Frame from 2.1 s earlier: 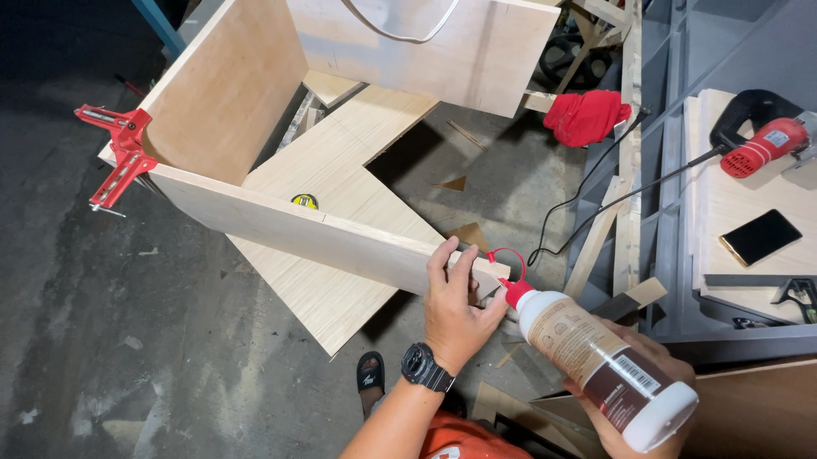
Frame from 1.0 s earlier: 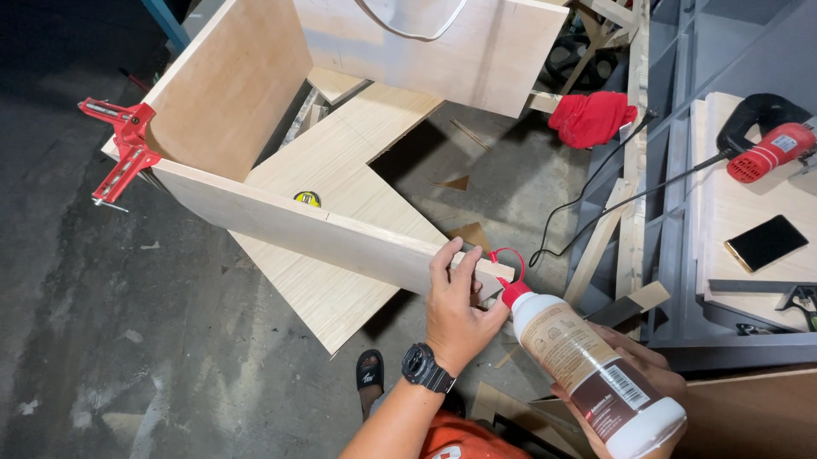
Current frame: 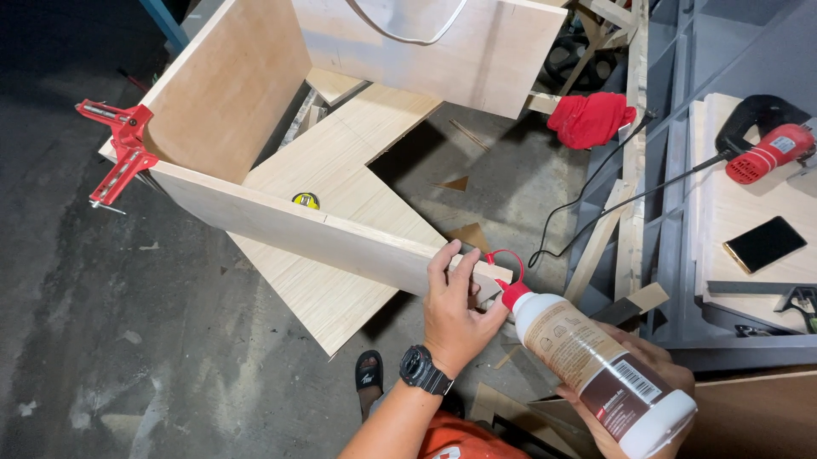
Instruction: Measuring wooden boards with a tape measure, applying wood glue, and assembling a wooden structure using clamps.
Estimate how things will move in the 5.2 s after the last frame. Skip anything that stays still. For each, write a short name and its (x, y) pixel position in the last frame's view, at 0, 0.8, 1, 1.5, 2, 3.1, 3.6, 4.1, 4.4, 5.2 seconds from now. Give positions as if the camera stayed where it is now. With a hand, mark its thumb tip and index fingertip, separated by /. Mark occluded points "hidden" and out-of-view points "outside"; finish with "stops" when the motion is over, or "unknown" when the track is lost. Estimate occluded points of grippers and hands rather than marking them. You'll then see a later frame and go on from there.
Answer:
white wood glue bottle with red cap: (599, 367) (601, 364) (600, 362) (614, 371) (602, 378) (600, 381) (606, 383) (609, 386) (615, 383) (585, 377)
right hand: (549, 385)/(599, 337) (555, 381)/(601, 330) (557, 378)/(601, 331) (565, 386)/(615, 339) (560, 400)/(590, 343) (607, 381)/(598, 343) (569, 407)/(608, 346) (561, 398)/(612, 354) (564, 396)/(610, 361) (538, 398)/(593, 340)

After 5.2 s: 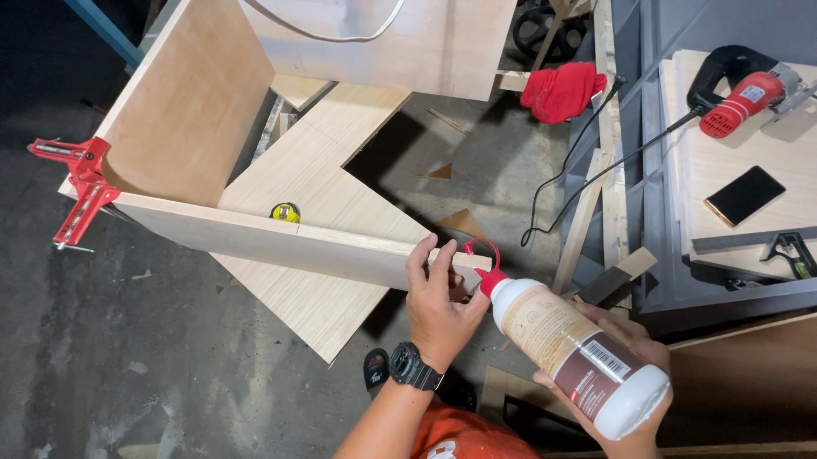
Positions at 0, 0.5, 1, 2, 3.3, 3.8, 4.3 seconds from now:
white wood glue bottle with red cap: (573, 353) (555, 359) (681, 362) (653, 335) (655, 337) (659, 336) (663, 328)
left hand: (482, 281)/(455, 248) (471, 287)/(456, 249) (494, 282)/(457, 249) (481, 269)/(476, 255) (489, 268)/(474, 256) (502, 273)/(472, 258) (480, 275)/(476, 255)
right hand: (530, 379)/(577, 315) (513, 400)/(585, 331) (651, 378)/(698, 356) (657, 350)/(686, 309) (663, 354)/(687, 315) (669, 354)/(696, 315) (683, 345)/(690, 308)

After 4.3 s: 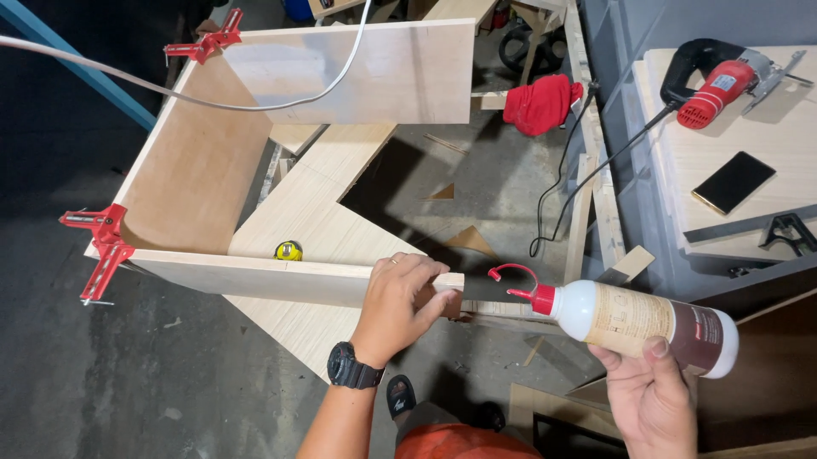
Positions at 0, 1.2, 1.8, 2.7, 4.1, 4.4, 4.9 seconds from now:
white wood glue bottle with red cap: (637, 326) (602, 321) (603, 323) (583, 328) (582, 320) (577, 319) (573, 322)
left hand: (451, 292)/(447, 274) (459, 290)/(444, 279) (463, 289)/(444, 277) (453, 289)/(446, 274) (384, 295)/(390, 325) (435, 308)/(424, 274) (456, 292)/(436, 279)
right hand: (655, 342)/(663, 304) (627, 319)/(571, 309) (622, 326)/(546, 324) (603, 328)/(538, 331) (601, 318)/(545, 320) (597, 317)/(542, 315) (594, 320)/(540, 319)

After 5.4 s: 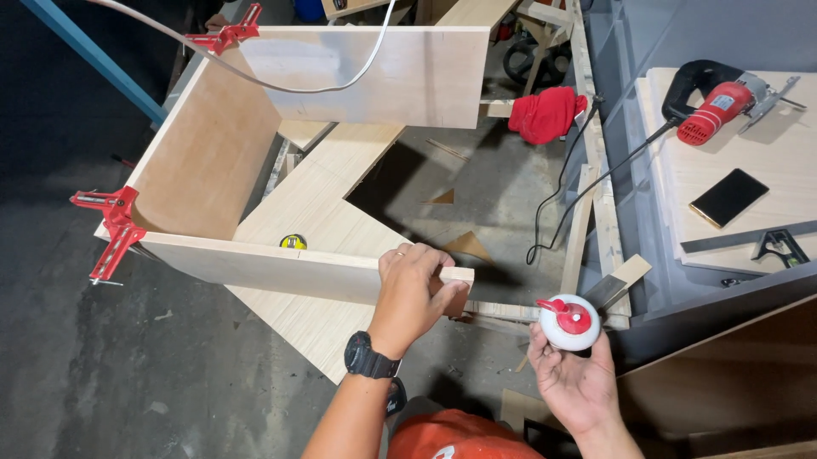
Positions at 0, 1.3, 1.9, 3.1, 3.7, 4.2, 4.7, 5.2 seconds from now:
white wood glue bottle with red cap: (569, 325) (567, 331) (559, 330) (400, 385) outside outside outside outside
left hand: (463, 285)/(449, 272) (466, 287)/(450, 274) (461, 285)/(452, 273) (436, 388)/(419, 356) outside/(324, 435) outside/(316, 452) outside/(309, 449) outside
right hand: (593, 321)/(541, 318) (592, 324)/(543, 321) (583, 322)/(533, 320) (472, 366)/(463, 363) (333, 420)/(327, 421) (330, 436)/(326, 440) (318, 437)/(315, 441) outside

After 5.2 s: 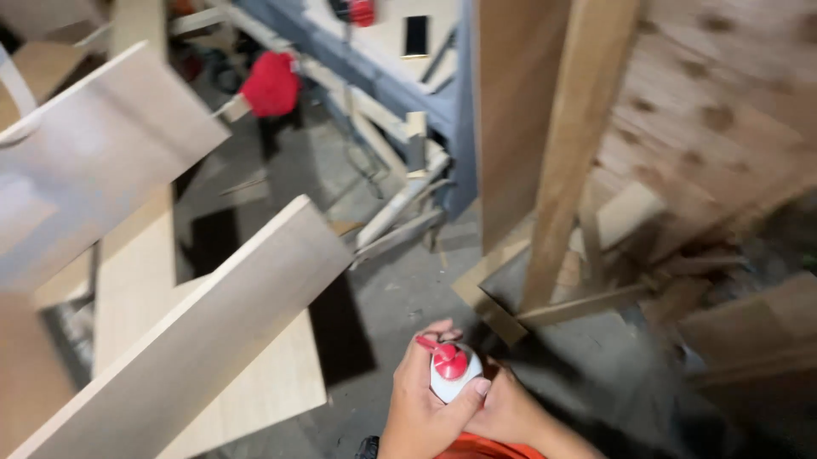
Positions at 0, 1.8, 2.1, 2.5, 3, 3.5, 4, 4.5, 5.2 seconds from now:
white wood glue bottle with red cap: (453, 375) outside outside outside hidden hidden hidden hidden hidden
right hand: (446, 407)/(455, 370) outside outside outside (703, 132)/(643, 144) (615, 403)/(530, 397) (431, 428)/(418, 420) (348, 229)/(339, 209) (309, 212)/(305, 197)

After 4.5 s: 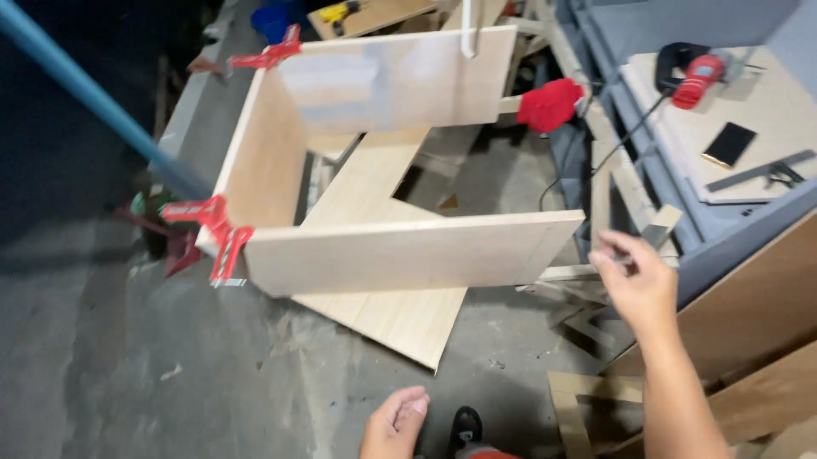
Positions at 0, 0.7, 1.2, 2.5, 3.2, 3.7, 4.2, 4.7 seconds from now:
left hand: (424, 401)/(426, 391) (459, 221)/(453, 201) (449, 233)/(432, 227) (372, 267)/(340, 210) stops
right hand: (591, 256)/(595, 235) (560, 219)/(563, 205) (561, 217)/(561, 205) (431, 262)/(431, 213) stops

